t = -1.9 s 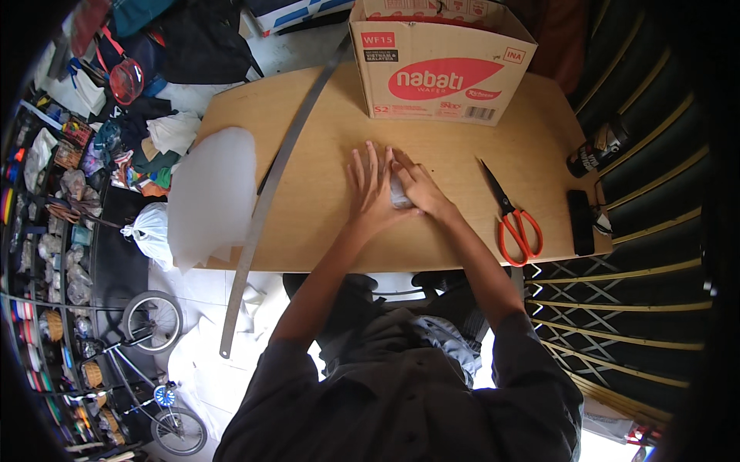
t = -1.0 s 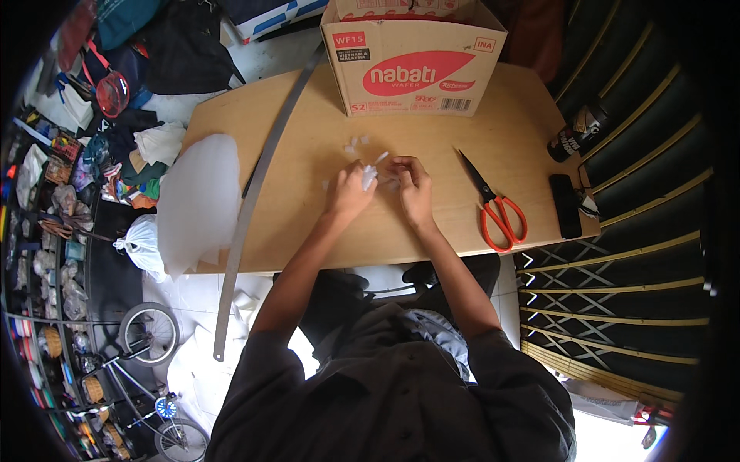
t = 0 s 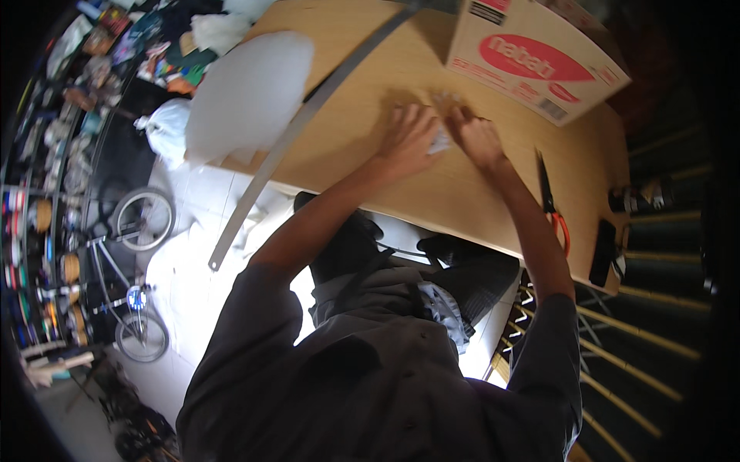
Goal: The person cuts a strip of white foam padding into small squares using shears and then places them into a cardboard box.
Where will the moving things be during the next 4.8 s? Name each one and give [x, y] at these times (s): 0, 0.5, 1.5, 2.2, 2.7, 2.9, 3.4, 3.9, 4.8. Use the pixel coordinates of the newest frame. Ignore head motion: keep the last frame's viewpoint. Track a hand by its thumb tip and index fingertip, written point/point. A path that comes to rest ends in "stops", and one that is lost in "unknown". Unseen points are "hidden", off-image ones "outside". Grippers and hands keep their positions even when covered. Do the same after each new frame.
handful of white foam squares: [437, 140] [447, 140] [399, 109] outside outside outside hidden hidden hidden
left hand: [434, 148]/[432, 126] [441, 148]/[444, 134] [415, 110]/[411, 118] outside outside outside [455, 50]/[463, 47] [421, 121]/[436, 112] [410, 143]/[414, 139]
right hand: [449, 125]/[456, 119] [490, 50]/[491, 65] outside/[588, 11] [477, 155]/[472, 166] [479, 153]/[474, 167] [477, 154]/[473, 168] [464, 156]/[468, 153] [483, 166]/[483, 146] [496, 194]/[493, 194]

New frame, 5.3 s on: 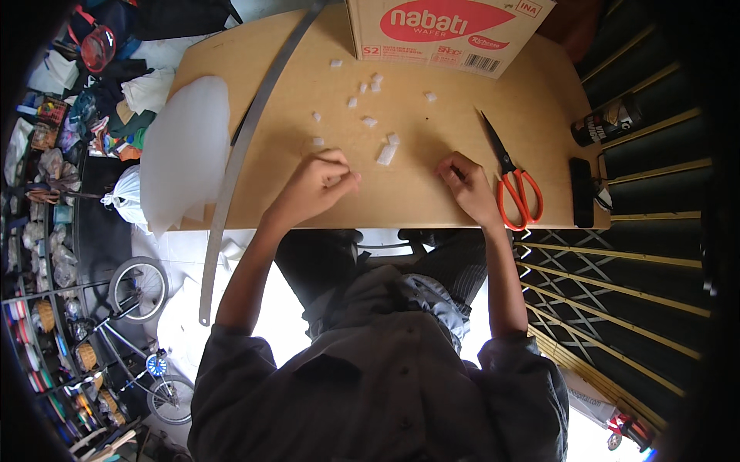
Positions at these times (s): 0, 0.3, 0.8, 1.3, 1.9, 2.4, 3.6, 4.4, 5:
small white foam pieces: [386, 150] [386, 150] [387, 148] [386, 142] [391, 142] [397, 130] hidden hidden hidden
left hand: [353, 177]/[352, 177] [343, 161]/[339, 147] [383, 105]/[366, 76] [384, 95]/[374, 72] [387, 132]/[391, 109] [418, 157]/[415, 115] [401, 84]/[390, 92] outside outside
right hand: [443, 171]/[442, 172] [439, 167]/[441, 168] [394, 109]/[413, 87] [420, 107]/[416, 95] [429, 102]/[422, 92] [457, 99]/[439, 84] [442, 93]/[426, 88] [434, 96]/[420, 94] [436, 92]/[421, 91]

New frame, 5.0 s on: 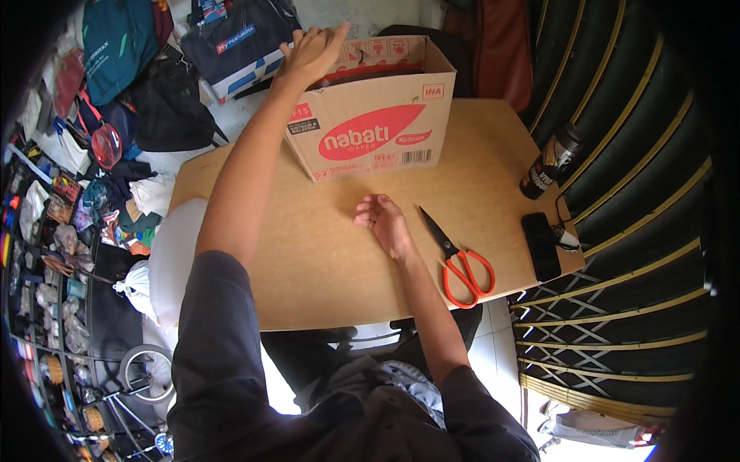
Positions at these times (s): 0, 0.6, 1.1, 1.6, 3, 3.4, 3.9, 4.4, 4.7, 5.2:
long white foam strip: hidden hidden [264, 357] [264, 357] [264, 357] [264, 357] [262, 356] [236, 361] [238, 374] [229, 378]
left hand: [342, 25]/[334, 32] [233, 320]/[266, 326] [265, 384]/[274, 382] [269, 386]/[273, 382] [270, 355]/[267, 355] [269, 362]/[266, 360] [257, 370]/[267, 370] [256, 380]/[254, 377] [258, 390]/[254, 392] [242, 391]/[246, 382]
right hand: [380, 197]/[368, 199] [339, 233]/[334, 236] [242, 334]/[238, 337] [224, 369]/[218, 368] [229, 366]/[225, 364] [244, 342]/[240, 340] [246, 336]/[243, 334] [247, 348]/[242, 340] [239, 373]/[233, 359] [233, 374]/[230, 366]

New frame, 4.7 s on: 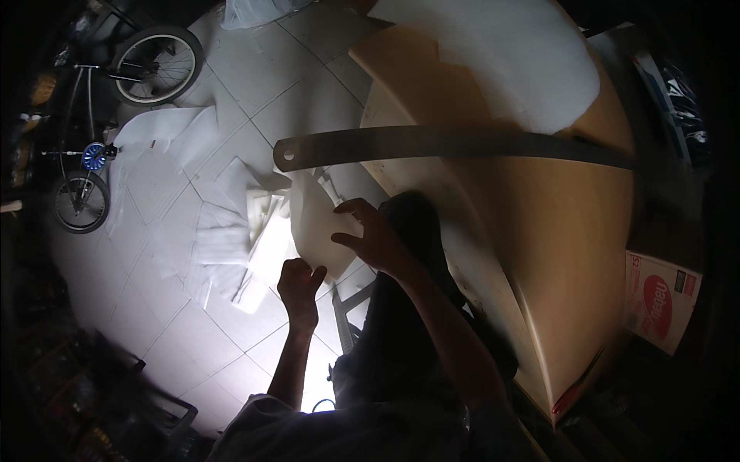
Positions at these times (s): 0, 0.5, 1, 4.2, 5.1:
long white foam strip: [319, 225] [341, 258] [398, 284] [622, 303] [625, 363]
left hand: [321, 268]/[312, 264] [321, 275]/[331, 259] [229, 261]/[234, 258] unknown
right hand: [335, 237]/[341, 206] [367, 270]/[374, 253] [597, 345]/[603, 340] unknown

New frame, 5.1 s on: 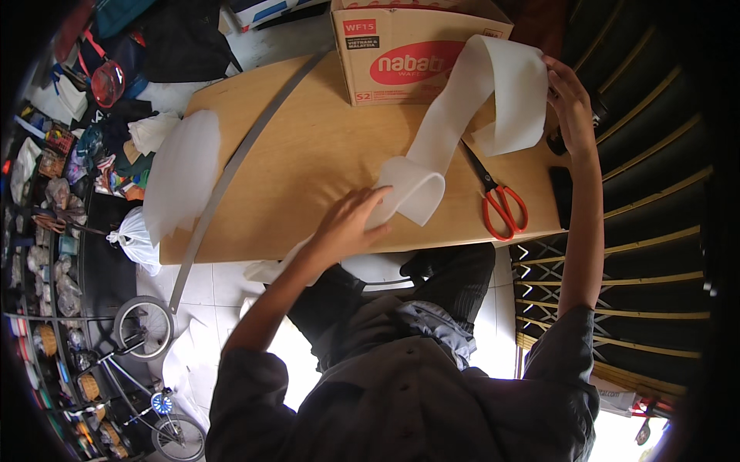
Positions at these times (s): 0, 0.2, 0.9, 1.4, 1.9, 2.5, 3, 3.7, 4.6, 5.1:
long white foam strip: [437, 139] [433, 141] [399, 185] [426, 126] [469, 186] [462, 163] [452, 147] [484, 154] [471, 137] [438, 162]
left hand: [386, 223]/[388, 195] [377, 232]/[379, 202] [238, 143]/[249, 99] [239, 198]/[256, 138] [344, 232]/[339, 177] [311, 182]/[298, 132] [294, 232]/[288, 195] [325, 178]/[316, 120] [354, 172]/[335, 116] [368, 222]/[349, 182]
right hand: [553, 72]/[542, 59] [545, 86]/[536, 74] [561, 74]/[548, 61] [587, 13]/[583, 11] [513, 117]/[513, 118] [521, 138]/[510, 137] [542, 75]/[536, 72] [614, 26]/[612, 35] [433, 163]/[411, 190] [507, 92]/[498, 89]

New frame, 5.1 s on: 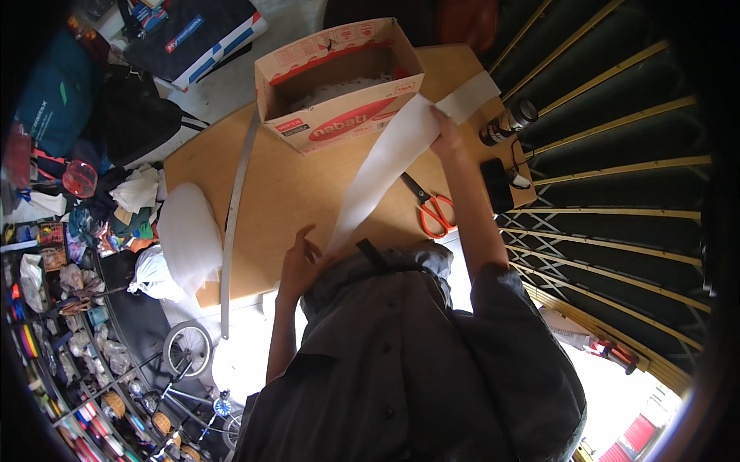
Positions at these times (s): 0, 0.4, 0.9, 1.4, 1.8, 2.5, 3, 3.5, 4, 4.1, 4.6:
left hand: [336, 261]/[317, 231] [313, 254]/[295, 232] [304, 242]/[292, 230] [279, 257]/[275, 251] [298, 245]/[294, 234] [306, 248]/[290, 239] [310, 245]/[293, 234] [315, 244]/[302, 230] [317, 244]/[299, 230] [312, 250]/[292, 237] [299, 259]/[285, 251]
right hand: [431, 106]/[423, 102] [459, 89]/[452, 84] [462, 92]/[451, 89] [412, 201]/[422, 184] [421, 217]/[434, 198] [464, 202]/[483, 185] [471, 199]/[490, 185] [423, 223]/[441, 201] [437, 225]/[449, 206] [439, 225]/[448, 214] [443, 233]/[447, 227]

